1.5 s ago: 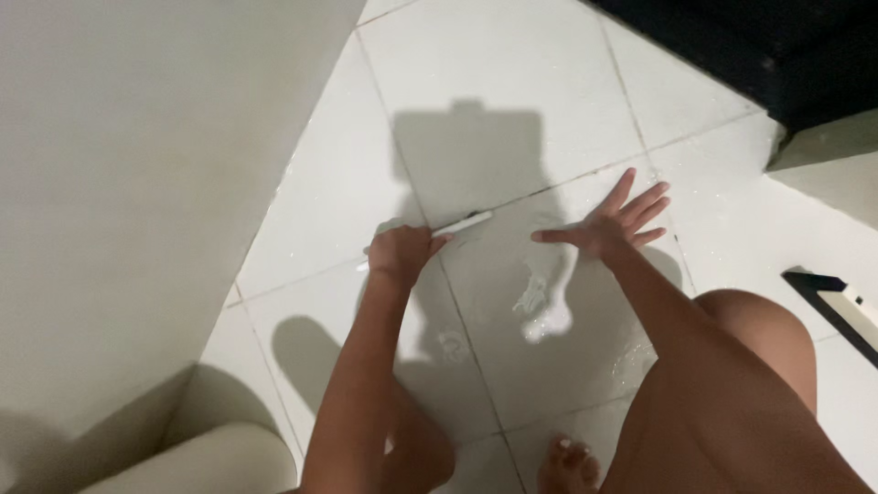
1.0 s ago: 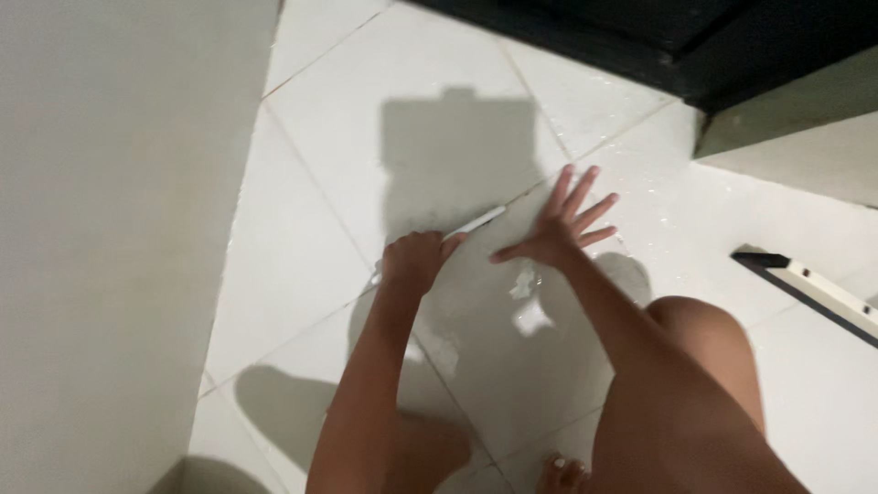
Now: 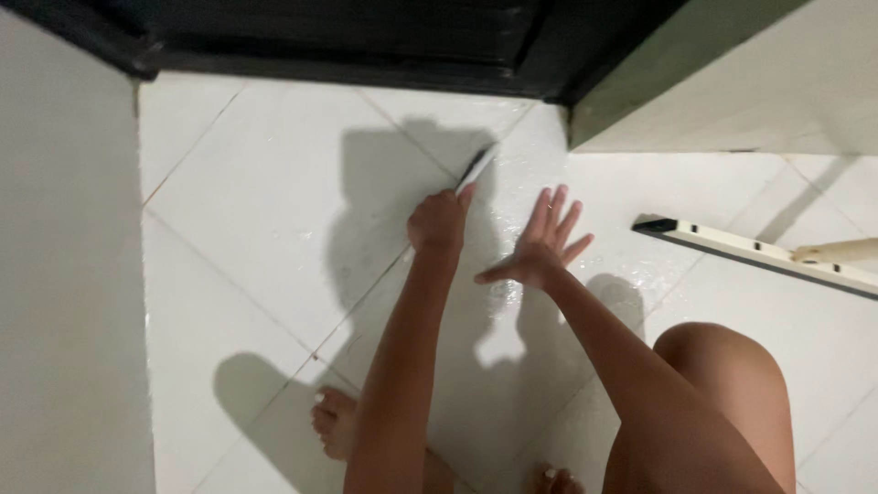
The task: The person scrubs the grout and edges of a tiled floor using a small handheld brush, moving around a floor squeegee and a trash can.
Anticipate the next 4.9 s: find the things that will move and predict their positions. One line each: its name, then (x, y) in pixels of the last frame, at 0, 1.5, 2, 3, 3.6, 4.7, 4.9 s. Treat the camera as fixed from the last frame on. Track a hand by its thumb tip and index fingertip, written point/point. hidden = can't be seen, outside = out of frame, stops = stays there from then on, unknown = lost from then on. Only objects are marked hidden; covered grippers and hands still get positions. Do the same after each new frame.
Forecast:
small white scrub brush: (462, 187) (371, 125) (428, 197) (592, 315) (562, 257) (600, 304) (583, 241)
left hand: (472, 185)/(450, 211) (380, 146)/(353, 114) (425, 214)/(409, 168) (567, 340)/(595, 299) (550, 266)/(564, 248) (570, 315)/(628, 302) (552, 270)/(587, 236)
right hand: (479, 283)/(552, 191) (485, 288)/(554, 191) (487, 289)/(553, 192) (582, 310)/(645, 272) (561, 328)/(658, 310) (568, 296)/(671, 298) (557, 315)/(662, 306)

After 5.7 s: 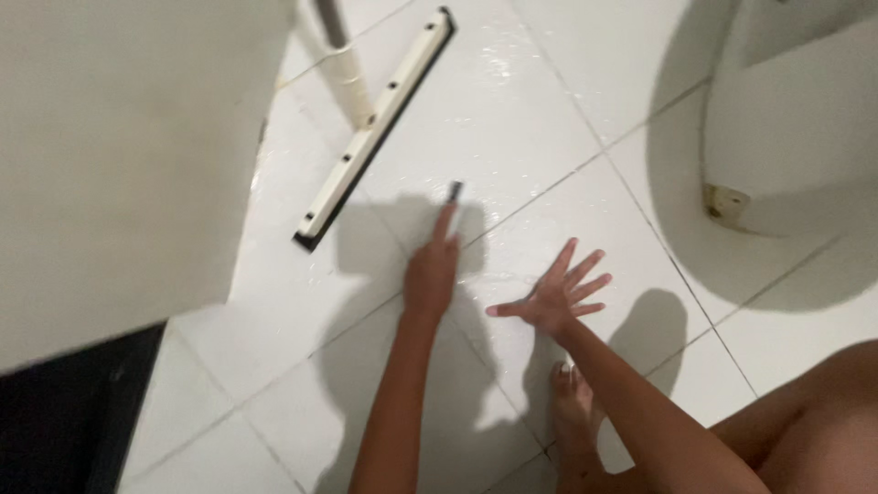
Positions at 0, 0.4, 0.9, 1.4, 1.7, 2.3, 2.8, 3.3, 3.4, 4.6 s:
small white scrub brush: (444, 225) (457, 238) (471, 252) (486, 257) (420, 200) (474, 264) (494, 277) (408, 230) (408, 234) (468, 265)
left hand: (455, 240)/(445, 206) (462, 242)/(462, 211) (470, 261)/(465, 236) (476, 273)/(485, 237) (419, 204)/(415, 229) (481, 265)/(453, 275) (493, 283)/(467, 288) (411, 228)/(408, 267) (412, 231)/(408, 271) (477, 269)/(462, 288)
right hand: (489, 308)/(578, 248) (488, 305)/(575, 243) (485, 311)/(573, 239) (487, 311)/(571, 236) (485, 297)/(568, 223) (485, 286)/(568, 210) (488, 282)/(570, 208) stops

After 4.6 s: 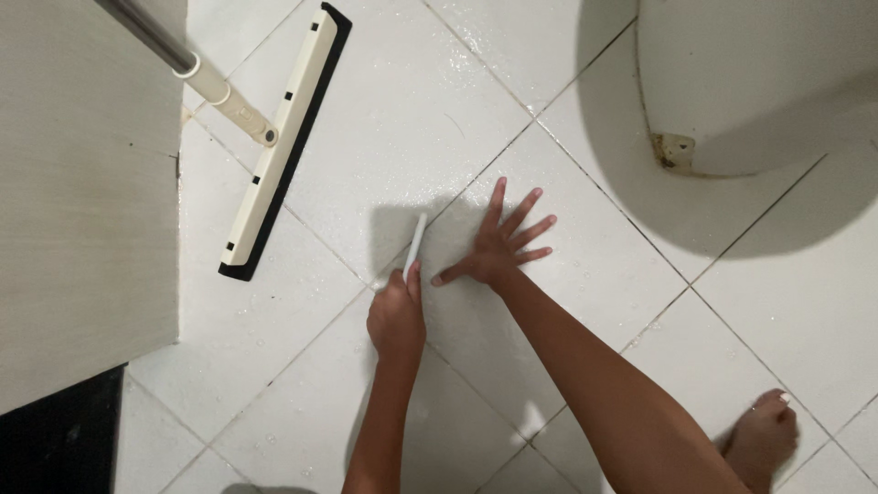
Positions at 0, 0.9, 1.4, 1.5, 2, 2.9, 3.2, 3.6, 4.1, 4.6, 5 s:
small white scrub brush: (409, 266) (438, 265) (438, 262) (439, 266) (436, 262) (440, 287) (429, 244) (336, 226) (516, 241) (408, 326) (432, 301)
left hand: (417, 269)/(409, 290) (448, 264)/(430, 286) (448, 262)/(432, 283) (447, 262)/(430, 284) (450, 262)/(431, 279) (430, 295)/(419, 296) (415, 255)/(405, 272) (335, 236)/(336, 256) (521, 259)/(510, 248) (410, 332)/(417, 331) (421, 319)/(422, 292)
right hand: (433, 281)/(506, 181) (433, 263)/(500, 178) (432, 264)/(499, 177) (430, 263)/(496, 177) (458, 371)/(512, 264) (451, 358)/(494, 250) (453, 346)/(493, 247) (449, 349)/(501, 247) (452, 309)/(496, 250) (444, 318)/(505, 232) (522, 362)/(588, 291)

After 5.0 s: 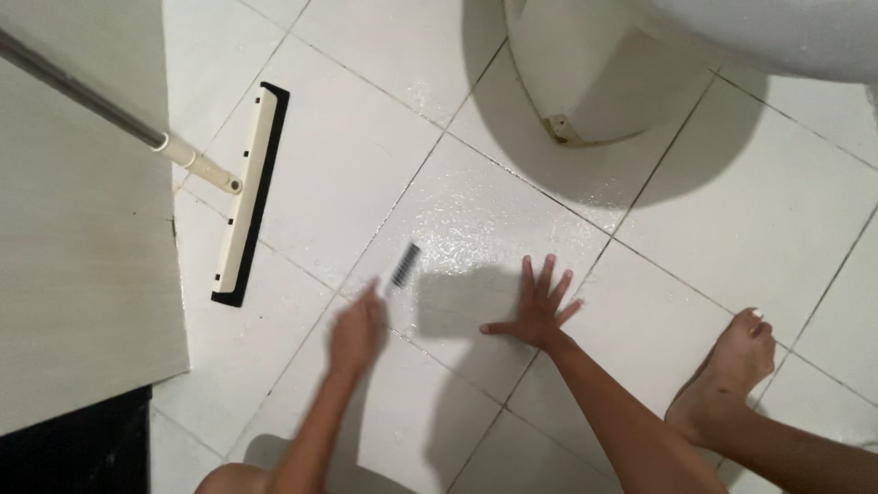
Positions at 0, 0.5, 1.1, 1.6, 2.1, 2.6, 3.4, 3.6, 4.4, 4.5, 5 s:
small white scrub brush: (387, 288) (368, 235) (372, 226) (415, 172) (345, 289) (430, 135) (475, 183) (492, 203) (557, 236) (612, 275) (525, 232)
left hand: (379, 304)/(378, 283) (352, 261)/(359, 226) (352, 255)/(361, 215) (402, 203)/(405, 172) (342, 308)/(339, 280) (423, 153)/(419, 139) (455, 214)/(468, 174) (459, 217)/(470, 177) (545, 261)/(554, 224) (581, 286)/(594, 253) (509, 262)/(509, 234)
right hand: (481, 331)/(527, 259) (473, 319)/(527, 243) (470, 308)/(528, 233) (469, 309)/(525, 234) (468, 308)/(529, 233) (464, 304)/(528, 232) (466, 294)/(526, 229) (463, 299)/(524, 232) (546, 365)/(617, 303) stops

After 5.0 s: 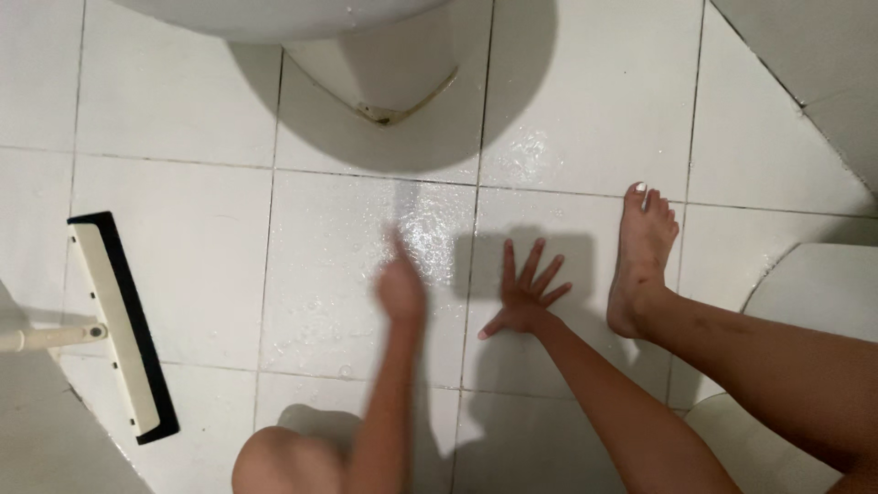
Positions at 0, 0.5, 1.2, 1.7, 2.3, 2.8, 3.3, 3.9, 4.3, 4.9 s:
small white scrub brush: (402, 226) (261, 286) (427, 200) (357, 244) (286, 360) (266, 371) (224, 402) (257, 392) (265, 437) outside
left hand: (403, 261)/(388, 237) (271, 307)/(255, 292) (438, 239)/(419, 206) (350, 270)/(356, 286) (289, 382)/(289, 382) (269, 402)/(266, 397) (227, 413)/(225, 403) (266, 418)/(248, 383) (296, 458)/(258, 438) outside
right hand: (479, 339)/(510, 244) (470, 319)/(510, 231) (465, 315)/(495, 223) (463, 318)/(490, 220) (403, 350)/(434, 261) (367, 396)/(385, 301) (358, 396)/(366, 295) (345, 421)/(279, 359) (342, 427)/(261, 382) (344, 441)/(247, 439)

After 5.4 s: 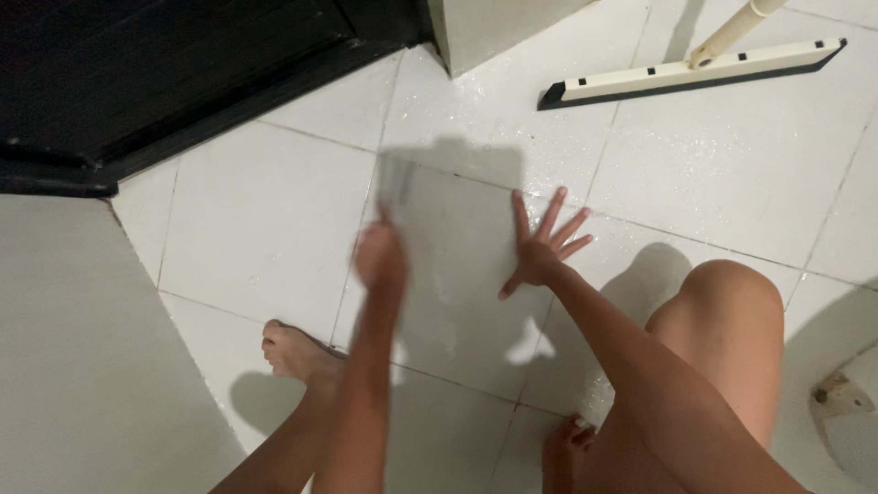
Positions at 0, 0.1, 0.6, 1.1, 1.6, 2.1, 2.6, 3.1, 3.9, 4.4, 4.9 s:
small white scrub brush: (391, 206) (445, 219) (409, 210) (417, 187) (625, 238) (486, 171) (497, 166) (665, 210) (658, 239) stops
long-handled floor squeegee: (715, 45) (715, 45) (715, 45) (715, 45) (715, 45) (715, 45) (715, 45) (715, 45) (672, 57) (407, 192) (176, 264)
left hand: (385, 229)/(372, 204) (423, 246)/(419, 207) (400, 232)/(401, 193) (401, 210)/(402, 173) (587, 254)/(610, 217) (485, 197)/(471, 172) (493, 196)/(485, 177) (635, 216)/(659, 185) outside (416, 170)/(403, 152) (114, 252)/(84, 241)
right hand: (499, 297)/(518, 192) (498, 298)/(517, 193) (501, 297)/(519, 194) (549, 313)/(623, 239) (560, 302)/(644, 256) (560, 279)/(662, 236) (576, 242)/(685, 208) (585, 232)/(684, 195) (582, 250)/(678, 207) (600, 289)/(693, 268) (366, 334)/(380, 278)

